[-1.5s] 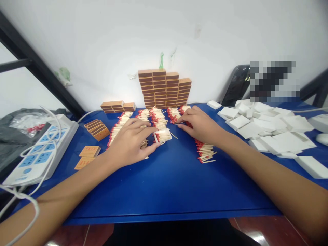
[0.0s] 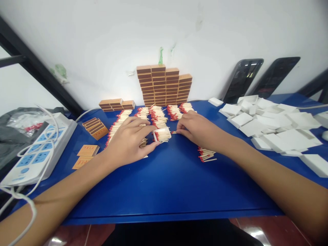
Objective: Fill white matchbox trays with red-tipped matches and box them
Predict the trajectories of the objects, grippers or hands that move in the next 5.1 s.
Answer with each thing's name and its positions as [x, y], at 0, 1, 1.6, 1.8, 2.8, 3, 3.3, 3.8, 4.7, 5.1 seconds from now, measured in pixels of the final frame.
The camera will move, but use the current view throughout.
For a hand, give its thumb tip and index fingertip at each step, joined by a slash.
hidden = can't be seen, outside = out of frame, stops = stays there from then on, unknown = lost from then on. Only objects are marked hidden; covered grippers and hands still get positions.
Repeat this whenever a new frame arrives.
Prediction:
red-tipped match: [175, 133] [176, 136] [175, 135] [175, 135] [167, 126] [164, 133] hidden hidden hidden hidden
right hand: [177, 129]/[180, 134] [177, 133]/[181, 134] [178, 132]/[181, 136] [178, 131]/[181, 136] [170, 127]/[174, 130] [168, 132]/[171, 135] [167, 136]/[167, 139] [180, 121]/[177, 121] [182, 122]/[180, 123] [182, 122]/[181, 124]

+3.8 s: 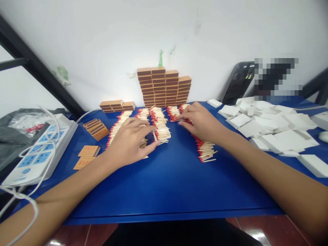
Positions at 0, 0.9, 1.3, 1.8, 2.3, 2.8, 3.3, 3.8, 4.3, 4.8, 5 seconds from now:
red-tipped match: hidden [180, 124] [179, 124] [178, 126] [176, 128] [174, 134] [175, 136] [174, 135] [173, 136] [174, 139] [175, 137]
right hand: [179, 122]/[177, 122] [181, 122]/[180, 124] [181, 123]/[181, 125] [180, 124]/[181, 126] [178, 126]/[180, 128] [177, 133]/[177, 134] [177, 135]/[179, 137] [176, 133]/[179, 133] [175, 134]/[178, 135] [176, 136]/[179, 139] [177, 133]/[180, 137]

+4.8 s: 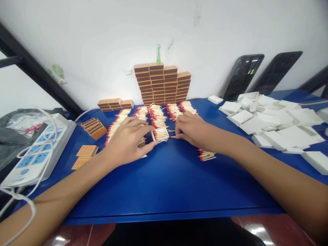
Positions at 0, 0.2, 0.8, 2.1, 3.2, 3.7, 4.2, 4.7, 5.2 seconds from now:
white matchbox tray: [160, 135] [160, 135] [161, 137] [163, 139] [167, 153] stops
left hand: [157, 141]/[155, 132] [157, 140]/[155, 131] [159, 144]/[158, 133] [160, 147]/[160, 135] [163, 158]/[170, 153] [163, 157]/[170, 152] [160, 155]/[171, 155] [161, 157]/[171, 156] [166, 157]/[170, 141]
right hand: [175, 134]/[178, 137] [176, 131]/[179, 135] [164, 135]/[166, 138] [169, 139]/[168, 141] [172, 149]/[175, 147] [171, 148]/[174, 148] [171, 146]/[175, 148] [171, 147]/[176, 150] [179, 130]/[181, 129]

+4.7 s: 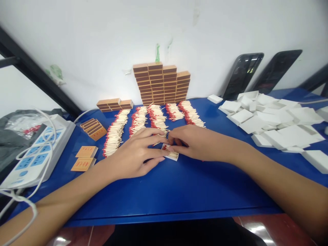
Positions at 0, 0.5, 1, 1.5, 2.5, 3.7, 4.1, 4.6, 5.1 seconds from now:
red-tipped match: hidden [173, 130] [177, 127] [178, 126] [176, 126] hidden hidden hidden hidden
left hand: [161, 157]/[171, 156] [166, 157]/[170, 141] [164, 156]/[164, 148] [164, 156]/[165, 146] [164, 156]/[165, 147] [163, 155]/[160, 145] [164, 156]/[164, 145] [165, 159]/[166, 148] [164, 155]/[164, 142]
right hand: [170, 147]/[176, 150] [178, 130]/[181, 129] [181, 123]/[183, 125] [178, 118]/[180, 120] [178, 123]/[180, 125] [172, 144]/[173, 147] [173, 144]/[176, 146] [182, 119]/[186, 121] [181, 117]/[182, 120]

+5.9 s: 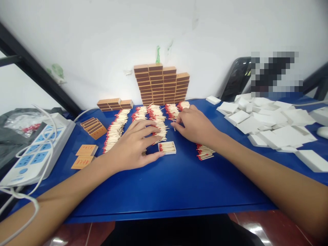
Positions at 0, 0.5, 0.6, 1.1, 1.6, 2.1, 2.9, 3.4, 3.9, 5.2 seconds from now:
red-tipped match: [174, 125] [172, 127] [172, 127] [163, 144] hidden hidden hidden hidden hidden hidden
left hand: [162, 153]/[165, 141] [163, 156]/[166, 140] [163, 156]/[166, 140] [162, 154]/[161, 145] [162, 154]/[161, 145] [162, 154]/[161, 144] stops
right hand: [173, 124]/[179, 127] [175, 124]/[179, 128] [176, 125]/[179, 129] [168, 143]/[170, 148] [165, 144]/[166, 147] [170, 144]/[171, 146] [178, 121]/[176, 120] [178, 122]/[176, 121] [176, 123]/[174, 124] [167, 144]/[167, 147]

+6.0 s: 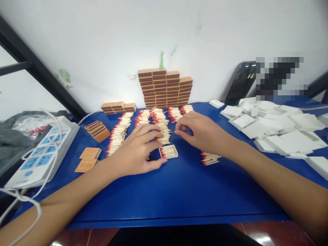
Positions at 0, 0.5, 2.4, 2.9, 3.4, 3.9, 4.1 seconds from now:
white matchbox tray: [169, 152] [170, 153] [170, 125] [168, 124] [165, 127] [163, 133] [163, 134]
orange matchbox sleeve: [92, 124] [92, 124] [96, 125] [130, 120] [144, 130] stops
left hand: [166, 158]/[163, 149] [167, 160]/[164, 150] [109, 125]/[96, 129] [130, 108]/[124, 125] [145, 116]/[140, 134] stops
right hand: [177, 130]/[179, 133] [184, 106]/[192, 116] [172, 133]/[173, 124] [170, 131]/[172, 121] [167, 138]/[172, 128] [167, 144]/[170, 132] [166, 147]/[169, 133]

